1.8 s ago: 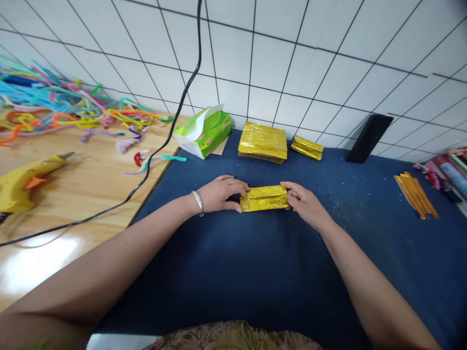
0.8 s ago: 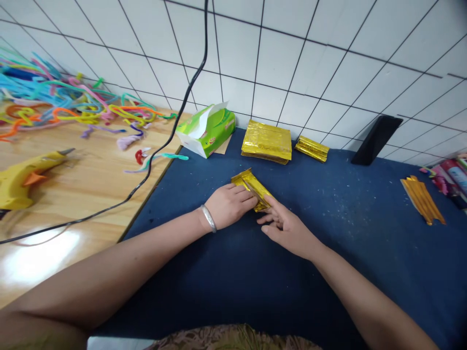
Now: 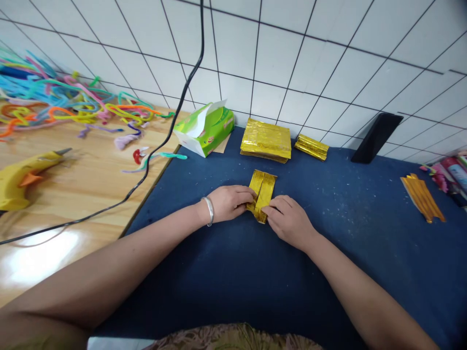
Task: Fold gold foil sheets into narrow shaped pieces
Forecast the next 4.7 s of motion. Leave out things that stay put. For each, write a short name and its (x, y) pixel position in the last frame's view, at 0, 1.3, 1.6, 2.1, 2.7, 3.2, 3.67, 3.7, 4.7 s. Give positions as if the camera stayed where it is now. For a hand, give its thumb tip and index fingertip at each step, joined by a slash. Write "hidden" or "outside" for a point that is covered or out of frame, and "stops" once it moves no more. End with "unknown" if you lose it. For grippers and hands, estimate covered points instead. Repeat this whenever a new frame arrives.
left hand: (244, 205)/(254, 204) (251, 215)/(251, 212) (253, 212)/(252, 211) (253, 207)/(248, 207) (252, 206)/(246, 207) (252, 207)/(249, 207) (250, 206)/(247, 208) stops
right hand: (271, 216)/(263, 213) (269, 216)/(266, 215) (268, 215)/(264, 214) (269, 212)/(268, 214) (268, 211)/(272, 214) (265, 212)/(264, 213) (265, 210)/(268, 213) stops

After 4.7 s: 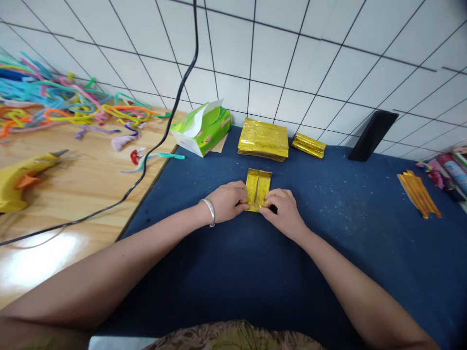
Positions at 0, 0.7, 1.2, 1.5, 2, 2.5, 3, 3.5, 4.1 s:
left hand: (248, 205)/(241, 206) (248, 208)/(251, 198) (248, 211)/(245, 203) (245, 208)/(243, 206) (244, 207)/(244, 208) (247, 211)/(257, 211) (253, 223)/(253, 221) (249, 232)/(257, 219) (244, 235)/(249, 226)
right hand: (261, 210)/(266, 210) (264, 209)/(267, 207) (264, 209)/(266, 209) (262, 209)/(266, 208) (262, 208)/(266, 207) (263, 207)/(264, 201) (267, 216)/(257, 210) (257, 229)/(254, 211) (259, 230)/(253, 213)

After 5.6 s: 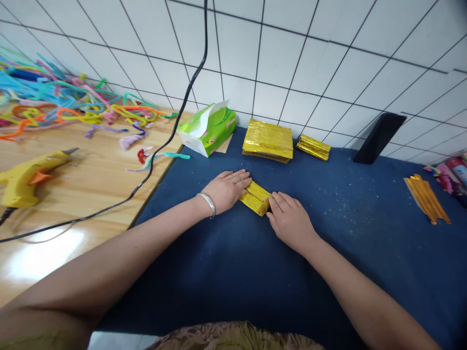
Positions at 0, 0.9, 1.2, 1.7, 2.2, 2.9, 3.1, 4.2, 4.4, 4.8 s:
left hand: (244, 190)/(253, 181) (231, 192)/(247, 186) (237, 198)/(249, 186) (236, 203)/(245, 195) (240, 200)/(245, 201) (242, 202)/(244, 202) (243, 199)/(245, 199) stops
right hand: (271, 213)/(270, 198) (269, 219)/(260, 211) (272, 216)/(265, 212) (274, 213)/(271, 208) (278, 210)/(274, 206) (276, 213)/(272, 209) (277, 211)/(274, 210) (277, 209)/(278, 212) stops

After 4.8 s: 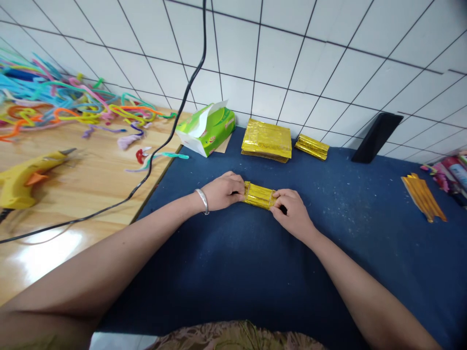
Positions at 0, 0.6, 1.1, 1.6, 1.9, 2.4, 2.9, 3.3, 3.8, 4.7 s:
left hand: (245, 197)/(242, 199) (245, 199)/(240, 198) (244, 198)/(251, 200) (243, 199)/(253, 205) (238, 198)/(250, 203) (238, 200)/(246, 204) (239, 198)/(247, 198) stops
right hand: (276, 208)/(277, 212) (275, 207)/(278, 210) (274, 207)/(267, 202) (279, 210)/(260, 208) (281, 210)/(265, 211) (279, 214)/(268, 213) (275, 213)/(270, 207) (278, 209)/(270, 203) stops

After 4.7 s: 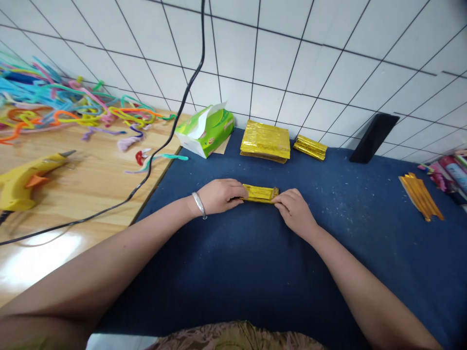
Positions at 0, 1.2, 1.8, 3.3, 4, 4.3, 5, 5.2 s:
left hand: (241, 200)/(247, 199) (244, 191)/(244, 192) (244, 191)/(241, 191) (242, 191)/(249, 186) (246, 200)/(246, 201) (245, 205)/(253, 202) (248, 211)/(256, 200) (250, 213)/(261, 199)
right hand: (278, 204)/(272, 203) (280, 197)/(274, 196) (278, 196)/(273, 196) (281, 202)/(272, 192) (273, 212)/(267, 208) (268, 214)/(263, 207) (265, 214)/(260, 199) (261, 217)/(255, 194)

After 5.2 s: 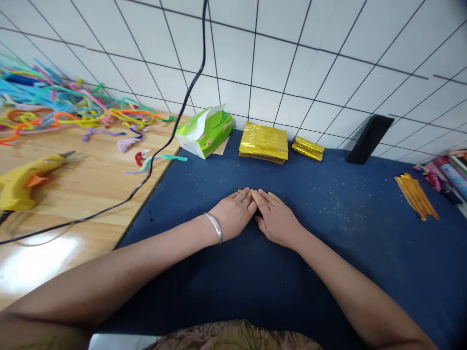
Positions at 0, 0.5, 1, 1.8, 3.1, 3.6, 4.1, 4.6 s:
folded gold foil sheet: (252, 193) (253, 192) (257, 198) (257, 199) (258, 200) (257, 196) (262, 194) (263, 192)
left hand: (248, 212)/(259, 199) (247, 213)/(259, 198) (245, 211)/(255, 198) (233, 198)/(243, 196) (239, 191)/(242, 191) (235, 189)/(228, 187) (242, 200)/(243, 200) (245, 198)/(251, 194)
right hand: (259, 216)/(253, 193) (262, 215)/(257, 192) (264, 213)/(260, 188) (276, 210)/(271, 188) (280, 200)/(275, 195) (279, 210)/(284, 209) (278, 210)/(272, 208) (279, 202)/(275, 203)

